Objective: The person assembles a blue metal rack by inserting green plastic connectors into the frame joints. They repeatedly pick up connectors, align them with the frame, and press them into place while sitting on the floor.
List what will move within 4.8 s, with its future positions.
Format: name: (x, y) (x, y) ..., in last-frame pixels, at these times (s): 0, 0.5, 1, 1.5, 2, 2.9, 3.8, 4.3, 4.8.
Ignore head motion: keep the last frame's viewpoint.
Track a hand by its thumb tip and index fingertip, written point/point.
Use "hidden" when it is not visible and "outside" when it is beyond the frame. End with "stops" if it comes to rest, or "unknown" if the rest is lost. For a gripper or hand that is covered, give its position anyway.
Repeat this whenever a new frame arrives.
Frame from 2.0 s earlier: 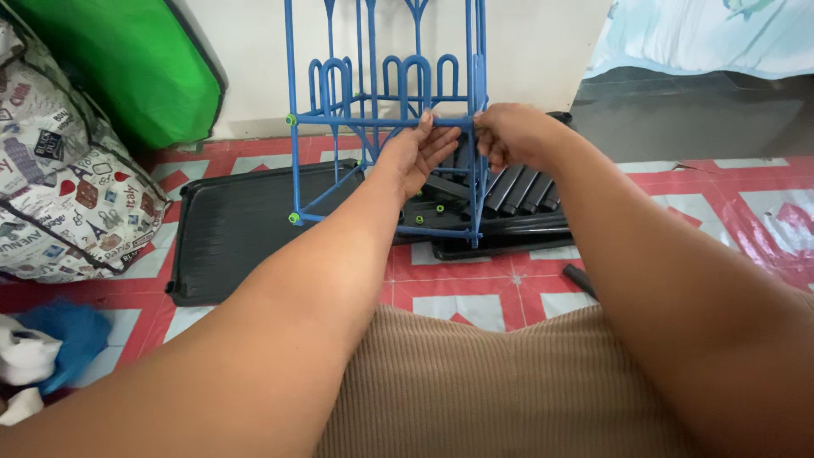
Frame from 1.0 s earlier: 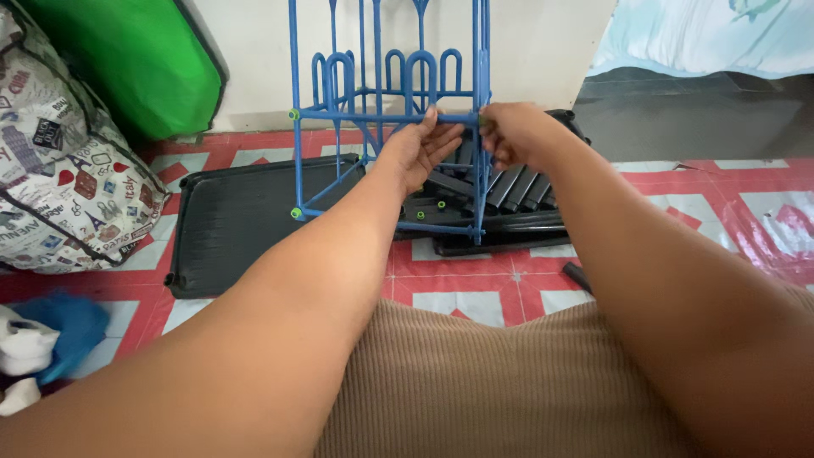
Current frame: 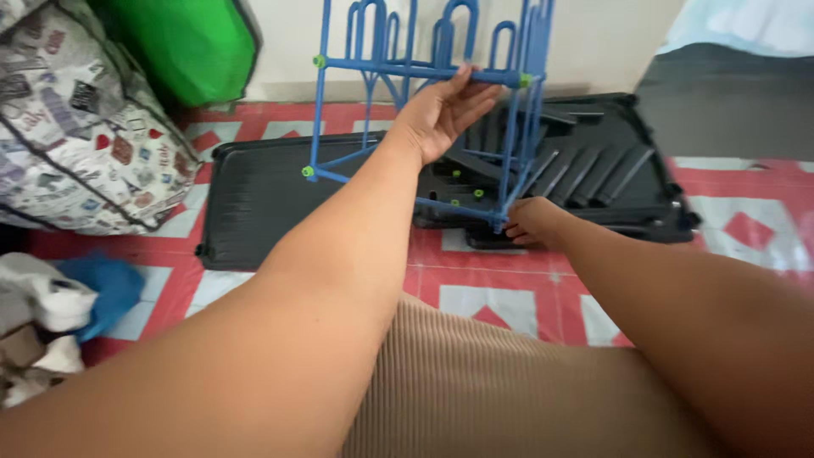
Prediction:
blue rack frame: (426, 83) (426, 105) (427, 102) (427, 89) (432, 77) (433, 56) stops
left hand: (464, 67)/(479, 75) (454, 71)/(472, 75) (459, 69)/(478, 72) (473, 81)/(489, 86) (528, 147)/(520, 146) (506, 191)/(506, 188) (531, 159)/(518, 165) stops
right hand: (512, 216)/(510, 218) (464, 234)/(463, 233) (489, 211)/(488, 210) (540, 199)/(535, 203) (533, 212)/(528, 213) (529, 190)/(529, 186) (542, 180)/(535, 177) (540, 182)/(535, 180) (529, 175)/(533, 193)

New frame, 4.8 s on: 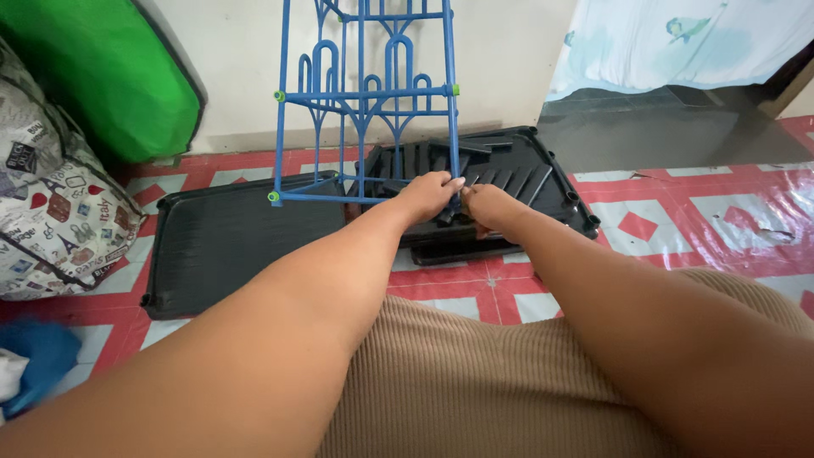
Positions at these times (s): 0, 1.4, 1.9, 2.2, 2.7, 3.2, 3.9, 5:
right hand: (459, 198)/(465, 213) (462, 197)/(467, 212) (460, 192)/(466, 212) (461, 195)/(467, 213) (461, 197)/(468, 211) (461, 192)/(465, 205) (466, 193)/(464, 210) (475, 193)/(475, 219)

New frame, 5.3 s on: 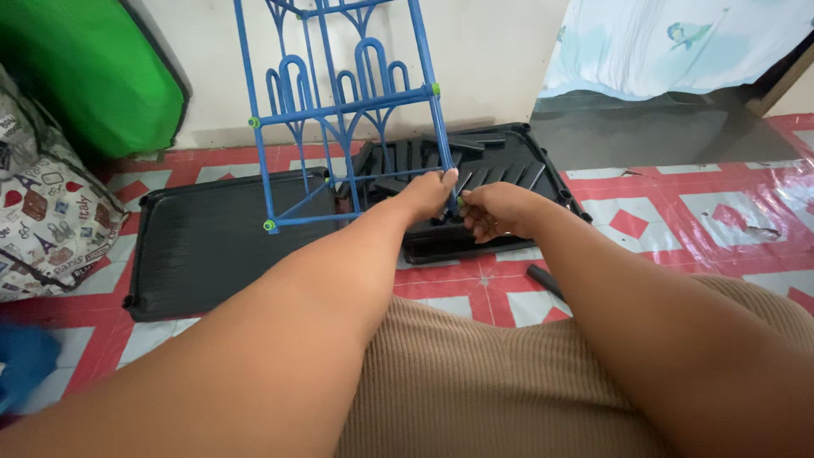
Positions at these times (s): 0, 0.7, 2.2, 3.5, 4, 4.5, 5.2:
green plastic connector: (460, 201) hidden hidden (479, 202) (474, 200) (470, 204) (471, 196)
right hand: (465, 192)/(465, 216) (467, 196)/(472, 218) (461, 195)/(464, 215) (480, 208)/(479, 198) (475, 205)/(471, 198) (473, 207)/(469, 201) (466, 191)/(470, 207)

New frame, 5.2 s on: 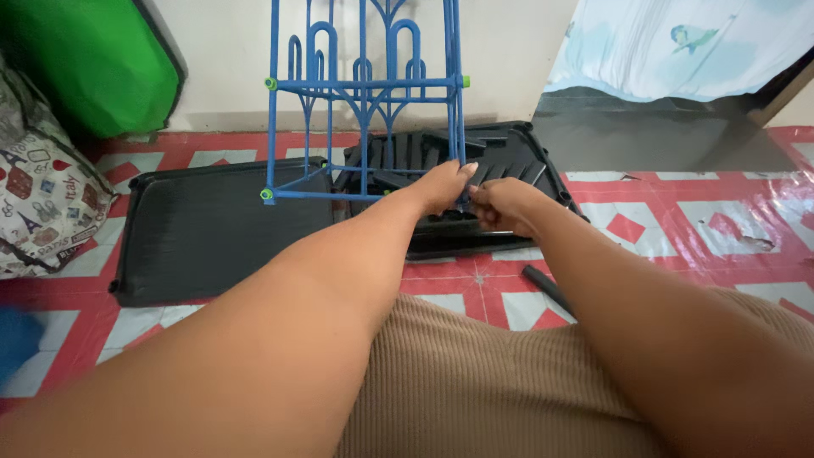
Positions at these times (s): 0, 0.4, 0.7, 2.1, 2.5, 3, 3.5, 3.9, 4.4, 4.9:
blue rack frame: (365, 98) (368, 106) (364, 104) (362, 92) (360, 93) (358, 98) (378, 90) (375, 92) (365, 79) (366, 80)
green plastic connector: (473, 191) (477, 202) hidden hidden hidden hidden (454, 148) (454, 154) (459, 163) (464, 171)
left hand: (472, 166)/(465, 181) (479, 170)/(475, 182) (473, 170)/(469, 182) (464, 162)/(459, 179) (460, 162)/(457, 176) (463, 168)/(456, 174) (457, 125)/(442, 132) (453, 135)/(440, 143) (456, 138)/(447, 148) (455, 141)/(442, 154)
right hand: (469, 186)/(472, 202) (471, 184)/(481, 213) (471, 198)/(472, 211) (460, 185)/(460, 202) (462, 184)/(475, 196) (464, 187)/(469, 192) (453, 154)/(452, 170) (453, 158)/(451, 173) (458, 157)/(465, 173) (459, 163)/(468, 176)

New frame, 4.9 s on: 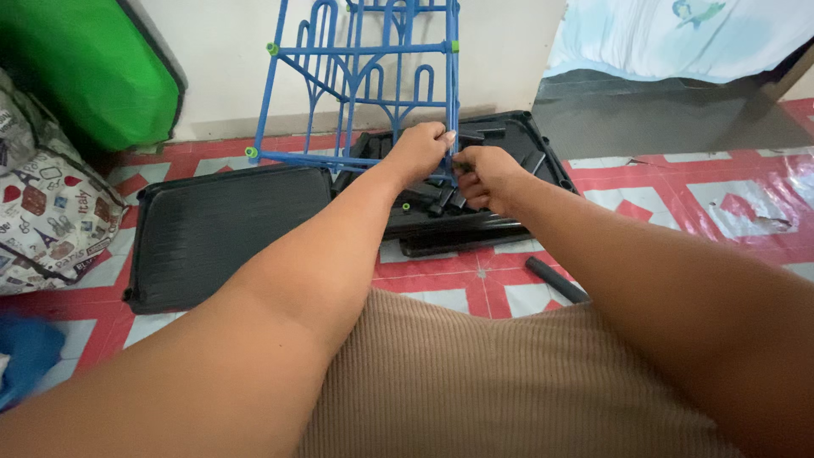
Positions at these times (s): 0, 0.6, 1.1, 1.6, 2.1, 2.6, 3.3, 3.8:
blue rack frame: (360, 79) (359, 85) stops
green plastic connector: (462, 164) (457, 167) hidden hidden hidden hidden (453, 191) (459, 184)
left hand: (452, 134)/(440, 149) (457, 146)/(444, 153) (458, 148)/(449, 157) (456, 174)/(444, 140) (462, 178)/(454, 163) (450, 144)/(442, 140) (456, 154)/(452, 155) (457, 160)/(442, 175)
right hand: (457, 156)/(465, 169) (453, 175)/(461, 186) (453, 171)/(460, 187) (461, 168)/(467, 184) (459, 168)/(463, 180) (453, 171)/(467, 177) (452, 182)/(461, 192) (462, 175)/(464, 201)

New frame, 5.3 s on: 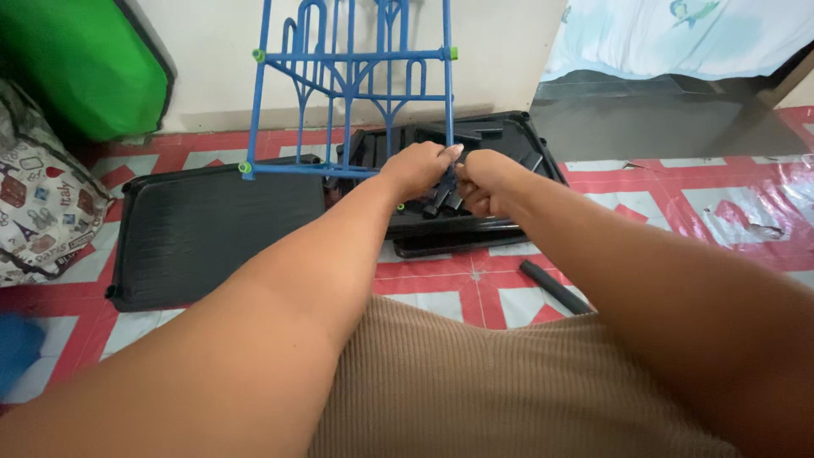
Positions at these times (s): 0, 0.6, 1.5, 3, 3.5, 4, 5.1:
blue rack frame: (352, 78) (359, 100) (356, 88) (357, 84) (357, 76) (360, 77) (359, 88)
green plastic connector: (459, 165) (460, 201) (453, 186) hidden (448, 172) hidden (452, 188)
left hand: (455, 149)/(445, 171) (465, 178)/(458, 192) (457, 167)/(445, 189) (445, 169)/(435, 185) (448, 145)/(441, 164) (451, 145)/(439, 167) (454, 160)/(444, 179)
right hand: (458, 169)/(468, 178) (458, 198)/(466, 214) (453, 190)/(463, 197) (447, 193)/(453, 211) (447, 179)/(454, 178) (446, 179)/(447, 183) (452, 179)/(457, 194)

